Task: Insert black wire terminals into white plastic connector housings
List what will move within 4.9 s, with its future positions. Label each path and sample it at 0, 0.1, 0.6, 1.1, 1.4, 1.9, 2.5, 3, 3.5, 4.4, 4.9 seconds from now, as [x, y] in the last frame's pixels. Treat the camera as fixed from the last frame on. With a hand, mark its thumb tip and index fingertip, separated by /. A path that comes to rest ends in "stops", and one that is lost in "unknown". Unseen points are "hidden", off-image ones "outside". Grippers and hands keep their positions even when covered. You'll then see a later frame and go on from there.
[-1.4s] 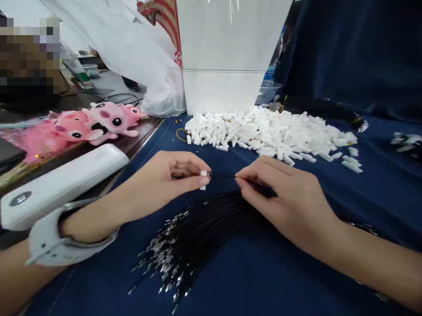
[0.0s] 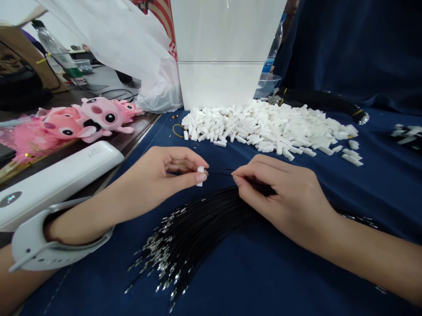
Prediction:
white plastic connector housing: [200, 176] [200, 176] [200, 176] [207, 185] [213, 192] [214, 189] [215, 195] [196, 170] [198, 173] [197, 170] [197, 169]
black wire with metal terminals: [223, 173] [223, 173] [223, 174] [223, 182] [221, 189] [222, 185] [223, 192] [213, 170] [220, 169] hidden hidden
black wire with metal terminals: hidden hidden hidden hidden hidden hidden hidden hidden [218, 183] [223, 172] [224, 172]
left hand: [206, 175]/[209, 172] [206, 176]/[209, 171] [206, 173]/[208, 171] [214, 186]/[218, 184] [220, 196]/[230, 198] [220, 192]/[227, 193] [219, 197]/[228, 198] [204, 171]/[203, 173] [209, 175]/[205, 173] [206, 170]/[204, 168] [205, 170]/[204, 166]
right hand: [241, 176]/[234, 180] [241, 174]/[234, 180] [242, 175]/[235, 183] [233, 183]/[227, 184] [236, 188]/[226, 197] [234, 181]/[224, 191] [238, 187]/[235, 205] [223, 199]/[215, 194] [237, 185]/[232, 193] [242, 177]/[238, 183] [243, 178]/[238, 184]

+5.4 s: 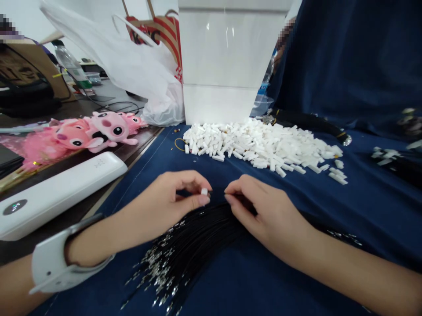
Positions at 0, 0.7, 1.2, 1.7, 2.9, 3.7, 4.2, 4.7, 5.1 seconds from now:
white plastic connector housing: [204, 194] [208, 204] [207, 208] [200, 193] [210, 206] [200, 187] stops
black wire with metal terminals: [220, 194] [216, 205] [215, 207] [220, 197] [218, 207] hidden hidden hidden hidden
left hand: [210, 196]/[210, 195] [211, 207]/[218, 209] [209, 210]/[218, 214] [210, 192]/[207, 195] [216, 209]/[219, 214] [208, 190]/[209, 186] [203, 185]/[208, 180] stops
right hand: [233, 197]/[227, 202] [230, 204]/[224, 219] [229, 207]/[222, 223] [231, 199]/[227, 209] [227, 208]/[222, 214] [218, 232]/[213, 247] [239, 201]/[237, 212] stops

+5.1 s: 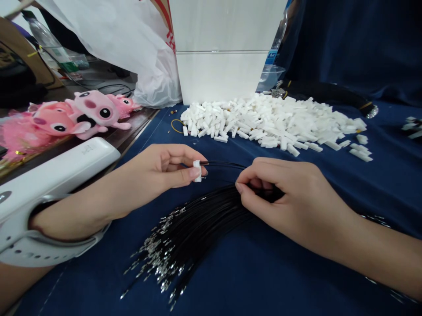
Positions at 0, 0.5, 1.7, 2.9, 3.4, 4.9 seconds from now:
white plastic connector housing: [197, 170] [203, 174] [201, 169] [193, 163] [194, 163] [208, 182]
black wire with metal terminals: hidden hidden hidden [221, 174] [222, 175] [218, 193]
left hand: [204, 169]/[209, 164] [211, 177]/[215, 175] [209, 171]/[208, 166] [202, 161]/[200, 158] [203, 163]/[202, 158] [220, 182]/[219, 181]
right hand: [246, 185]/[245, 196] [241, 186]/[239, 195] [219, 225]/[220, 226] [244, 182]/[235, 186] [244, 181]/[236, 187] [230, 199]/[228, 212]

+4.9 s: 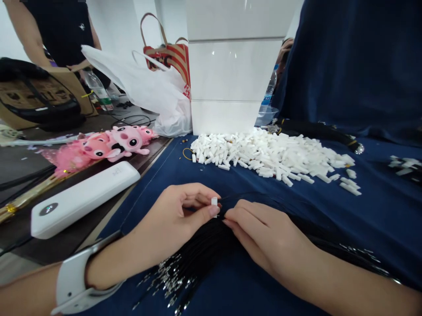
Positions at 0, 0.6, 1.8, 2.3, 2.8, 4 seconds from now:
white plastic connector housing: [214, 205] [212, 200] [206, 205] [202, 194] [202, 194] [214, 201]
black wire with metal terminals: hidden hidden [216, 236] [223, 204] [224, 205] [222, 214]
left hand: [224, 206]/[223, 205] [216, 203]/[217, 199] [214, 209]/[212, 207] [210, 191]/[206, 190] [209, 194]/[208, 190] [223, 203]/[220, 199]
right hand: [232, 222]/[230, 234] [217, 263]/[213, 265] [230, 230]/[228, 245] [240, 207]/[237, 215] [241, 209]/[238, 218] [232, 217]/[230, 221]

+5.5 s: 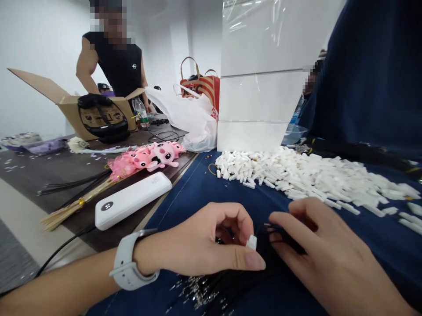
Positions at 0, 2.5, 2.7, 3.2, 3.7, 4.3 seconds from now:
left hand: [279, 272]/[246, 243] [246, 230]/[248, 241] [246, 230]/[249, 241] [245, 230]/[249, 242] [243, 216]/[244, 214] [241, 221]/[252, 220]
right hand: [284, 228]/[272, 226] [364, 199]/[352, 182] [296, 196]/[289, 173] [283, 175]/[282, 169] [286, 191]/[258, 172] [241, 211]/[228, 195]

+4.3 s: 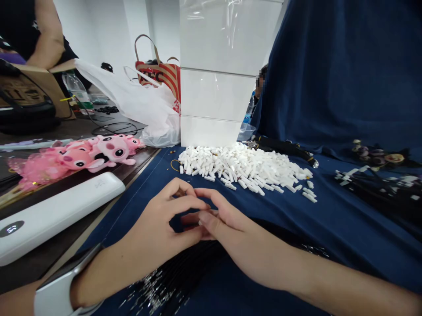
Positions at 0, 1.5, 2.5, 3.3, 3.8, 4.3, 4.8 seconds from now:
white plastic connector housing: hidden [198, 207] [201, 211] [206, 219] [201, 209] stops
left hand: [200, 217]/[209, 214] [205, 204]/[207, 207] [207, 210]/[208, 213] [205, 219]/[212, 223] [204, 210]/[206, 211] stops
right hand: [198, 208]/[187, 194] [224, 214]/[220, 223] [227, 210]/[223, 214] [223, 219]/[219, 226] [219, 242]/[216, 251] [210, 259]/[208, 263] [223, 232]/[214, 237]

